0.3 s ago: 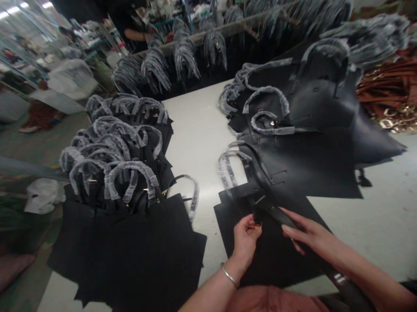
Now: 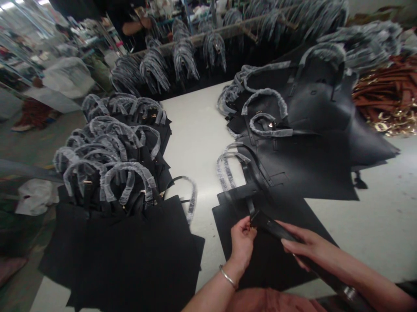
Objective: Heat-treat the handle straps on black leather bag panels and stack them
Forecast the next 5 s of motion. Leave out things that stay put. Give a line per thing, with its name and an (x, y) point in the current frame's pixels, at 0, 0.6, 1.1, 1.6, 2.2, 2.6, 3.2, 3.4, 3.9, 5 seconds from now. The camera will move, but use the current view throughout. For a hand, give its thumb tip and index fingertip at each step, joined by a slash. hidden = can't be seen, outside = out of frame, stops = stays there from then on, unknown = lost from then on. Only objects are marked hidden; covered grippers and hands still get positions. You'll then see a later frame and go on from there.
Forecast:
black nozzle tool with hose: (277, 230) (305, 209) (302, 198) (298, 197) (308, 192) (314, 192) (308, 184) (307, 182) (321, 204) (376, 262)
black leather bag panel with handle: (272, 251) (276, 243) (278, 236) (281, 238) (282, 234) (282, 232) (283, 226) (283, 231) (282, 242) (272, 244)
left hand: (258, 229)/(258, 219) (260, 196)/(259, 186) (265, 198)/(267, 194) (269, 205)/(272, 199) (268, 204)/(270, 197) (268, 204)/(269, 195) (269, 205)/(270, 195) (273, 204)/(271, 196) (270, 198)/(270, 195) (270, 193)/(266, 189)
right hand: (281, 240)/(271, 222) (300, 212)/(298, 201) (292, 190)/(288, 187) (284, 193)/(278, 187) (298, 183)/(295, 184) (301, 182)/(297, 182) (294, 174)/(294, 178) (293, 172)/(291, 172) (310, 200)/(302, 193) (361, 250)/(348, 246)

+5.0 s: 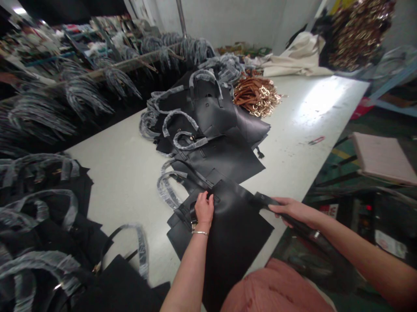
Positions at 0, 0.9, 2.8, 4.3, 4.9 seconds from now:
black nozzle tool with hose: (277, 208) (285, 220) (272, 192) (218, 201) (202, 219)
black leather bag panel with handle: (228, 238) (222, 240) (233, 230) (235, 228) (236, 227)
left hand: (211, 195)/(209, 192) (211, 195)/(207, 193) (185, 197)/(184, 195) (229, 227)/(230, 217) (234, 234)/(235, 231)
right hand: (267, 206)/(265, 206) (281, 219)/(274, 211) (269, 199)/(269, 187) (210, 203)/(210, 193) (195, 225)/(193, 211)

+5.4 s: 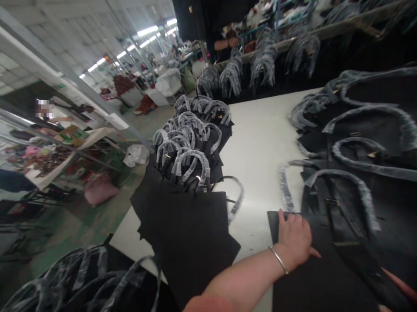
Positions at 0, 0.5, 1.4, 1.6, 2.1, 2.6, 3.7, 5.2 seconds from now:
black nozzle tool with hose: hidden hidden (401, 260) (390, 247) (410, 255) outside (376, 258) outside
black leather bag panel with handle: (336, 273) (344, 290) (205, 226) stops
black leather bag panel with handle: hidden hidden (343, 277) (343, 273) (350, 278) (353, 287) (347, 302) (358, 308)
left hand: (327, 251)/(303, 224) (295, 230)/(290, 232) (325, 278)/(331, 264) (323, 277)/(328, 263) (322, 282)/(329, 268) (320, 291)/(329, 277) (323, 300)/(331, 287) (319, 208)/(336, 207)

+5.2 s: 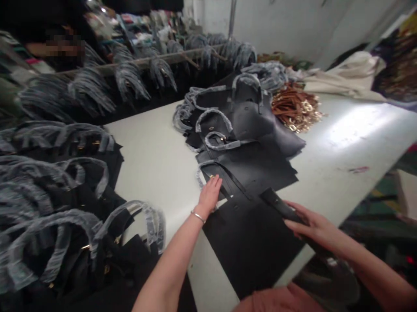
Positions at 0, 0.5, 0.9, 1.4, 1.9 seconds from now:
black nozzle tool with hose: (287, 212) (340, 235) (267, 232) (252, 229) (261, 224)
left hand: (216, 191)/(223, 183) (219, 193)/(220, 192) (227, 215)/(228, 220) (230, 221)/(232, 218) (237, 229)/(227, 220)
right hand: (287, 222)/(281, 205) (337, 243)/(332, 228) (273, 246)/(262, 223) (258, 241)/(245, 222) (265, 237)/(256, 219)

